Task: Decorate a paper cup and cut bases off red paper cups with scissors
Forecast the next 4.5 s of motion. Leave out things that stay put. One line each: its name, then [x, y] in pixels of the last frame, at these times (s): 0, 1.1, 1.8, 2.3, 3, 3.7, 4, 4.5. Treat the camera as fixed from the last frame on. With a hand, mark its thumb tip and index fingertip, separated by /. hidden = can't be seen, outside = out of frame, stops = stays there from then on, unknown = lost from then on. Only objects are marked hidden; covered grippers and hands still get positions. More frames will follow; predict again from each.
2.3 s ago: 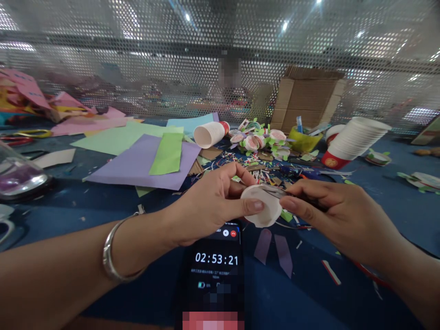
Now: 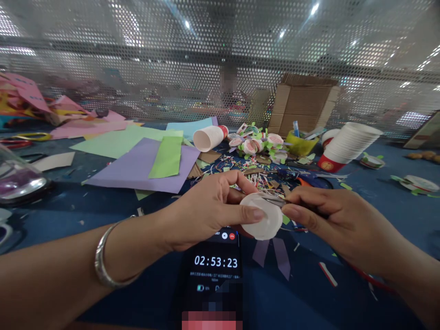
white round paper cup base: [262, 215] [259, 216] [259, 216] [260, 219] [257, 218] [255, 219] [250, 208] [247, 195]
small metal scissors: [278, 200] [276, 200] [276, 200] [278, 200] [276, 201] [277, 203] [283, 194] [282, 187]
left hand: [280, 215]/[254, 196] [280, 214]/[253, 198] [280, 214]/[253, 198] [281, 217]/[252, 199] [276, 210]/[251, 198] [271, 214]/[254, 201] [263, 196]/[252, 194] [258, 196]/[250, 179]
right hand: [279, 208]/[288, 223] [279, 208]/[290, 224] [277, 207]/[290, 223] [280, 208]/[289, 224] [279, 208]/[290, 224] [281, 210]/[297, 232] [284, 195]/[304, 218] [283, 185]/[288, 204]

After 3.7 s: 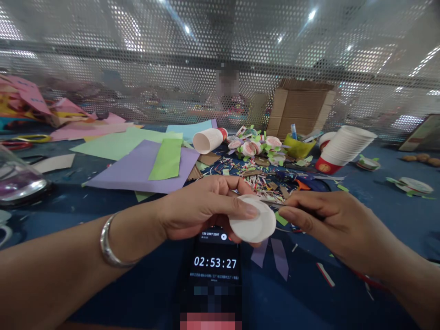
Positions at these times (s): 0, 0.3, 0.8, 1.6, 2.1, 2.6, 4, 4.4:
white round paper cup base: [253, 219] [249, 208] [246, 196] [244, 196] [249, 206] [254, 200] [256, 195] [256, 195]
small metal scissors: [275, 204] [281, 196] [280, 188] [288, 195] [279, 202] [282, 199] [273, 203] [272, 202]
left hand: [269, 214]/[253, 202] [261, 197]/[250, 195] [257, 197]/[249, 181] [258, 192]/[256, 174] [264, 205]/[260, 188] [270, 235]/[270, 200] [255, 183]/[266, 190] [254, 183]/[267, 189]
right hand: [278, 211]/[294, 233] [281, 196]/[301, 219] [280, 186]/[286, 205] [272, 201]/[274, 210] [260, 214]/[263, 216] [263, 212]/[267, 214] [267, 214]/[275, 225] [267, 211]/[279, 225]

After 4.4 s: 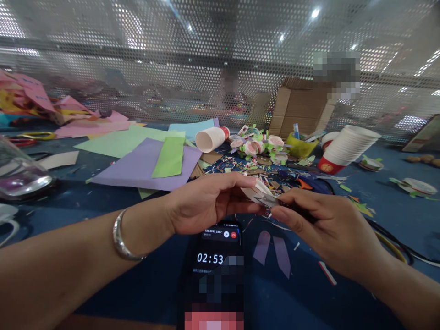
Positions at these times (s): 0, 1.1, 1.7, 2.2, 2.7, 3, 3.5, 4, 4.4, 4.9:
white round paper cup base: [259, 192] [252, 182] [256, 190] [258, 196] [258, 206] [251, 203] [242, 195] [239, 192] [240, 198] [241, 195]
small metal scissors: [276, 200] [276, 197] [288, 194] [289, 196] [284, 199] [284, 199] [281, 191] [271, 195] stops
left hand: [257, 180]/[270, 187] [254, 180]/[266, 177] [273, 212]/[259, 173] [274, 220]/[259, 181] [274, 211]/[261, 188] [268, 208]/[258, 188] [256, 193]/[249, 178] [256, 196]/[243, 182] [251, 203]/[241, 188] [258, 203]/[247, 188]
right hand: [270, 209]/[282, 223] [275, 207]/[282, 215] [266, 204]/[273, 209] [271, 206]/[274, 211] [273, 210]/[279, 218] [269, 206]/[268, 211] [274, 197]/[272, 203] [270, 203]/[273, 214] [269, 205]/[282, 225] [273, 205]/[282, 225]

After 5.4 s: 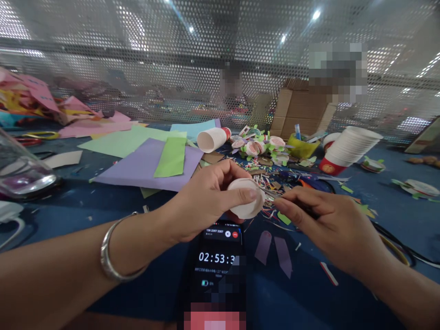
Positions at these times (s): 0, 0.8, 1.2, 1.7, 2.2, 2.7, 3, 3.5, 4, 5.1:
white round paper cup base: [246, 198] [253, 205] [255, 208] [256, 210] [257, 212] [257, 213] [258, 213] [255, 210] [258, 211] [244, 196]
left hand: [270, 190]/[248, 185] [278, 199]/[252, 189] [279, 203]/[256, 193] [279, 203]/[256, 193] [278, 207]/[254, 193] [275, 210]/[254, 193] [275, 208]/[256, 194] [276, 210]/[254, 193] [279, 206]/[254, 192] [262, 193]/[246, 182]
right hand: [275, 203]/[285, 222] [274, 205]/[283, 216] [273, 208]/[278, 216] [276, 208]/[280, 219] [276, 208]/[288, 226] [277, 208]/[293, 226] [276, 207]/[289, 224] [276, 205]/[288, 221] [280, 206]/[293, 226] [276, 204]/[287, 220]

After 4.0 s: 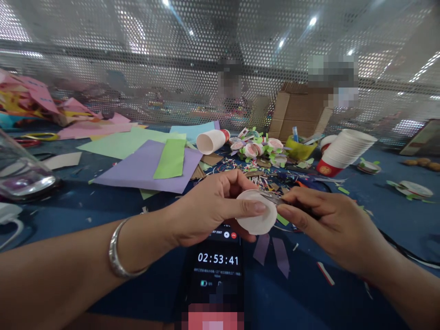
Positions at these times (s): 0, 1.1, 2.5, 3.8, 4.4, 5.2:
white round paper cup base: [256, 212] [242, 197] [245, 196] [254, 210] [252, 199] [243, 194]
small metal scissors: [276, 198] [274, 198] [274, 198] [278, 199] [281, 186] [272, 194]
left hand: [276, 206]/[252, 193] [260, 194]/[245, 183] [261, 191]/[251, 184] [278, 209]/[252, 191] [271, 195]/[250, 181] [261, 198]/[246, 185]
right hand: [277, 207]/[290, 226] [274, 205]/[285, 221] [277, 204]/[296, 227] [277, 209]/[286, 219] [282, 194]/[289, 210] [274, 204]/[282, 217]

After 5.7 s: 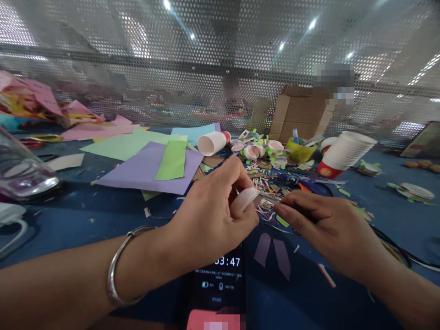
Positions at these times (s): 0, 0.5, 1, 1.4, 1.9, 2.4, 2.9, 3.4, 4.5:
white round paper cup base: [245, 201] [245, 205] [248, 204] [249, 208] [254, 214] [259, 216] [262, 215] [259, 213] [249, 196]
small metal scissors: [272, 199] [273, 202] [277, 202] [278, 200] [276, 202] [278, 207] [282, 207] [284, 200] [280, 189]
left hand: [254, 203]/[248, 196] [258, 202]/[246, 191] [271, 198]/[245, 189] [273, 199]/[245, 190] [273, 205]/[249, 186] [276, 213]/[251, 193] [279, 217]/[251, 194] [276, 205]/[247, 187] [259, 187]/[251, 179]
right hand: [274, 207]/[287, 227] [276, 208]/[293, 231] [279, 207]/[292, 226] [278, 209]/[284, 219] [277, 210]/[282, 216] [279, 214]/[282, 221] [282, 217]/[287, 224] [284, 203]/[295, 225] [280, 196]/[281, 210]

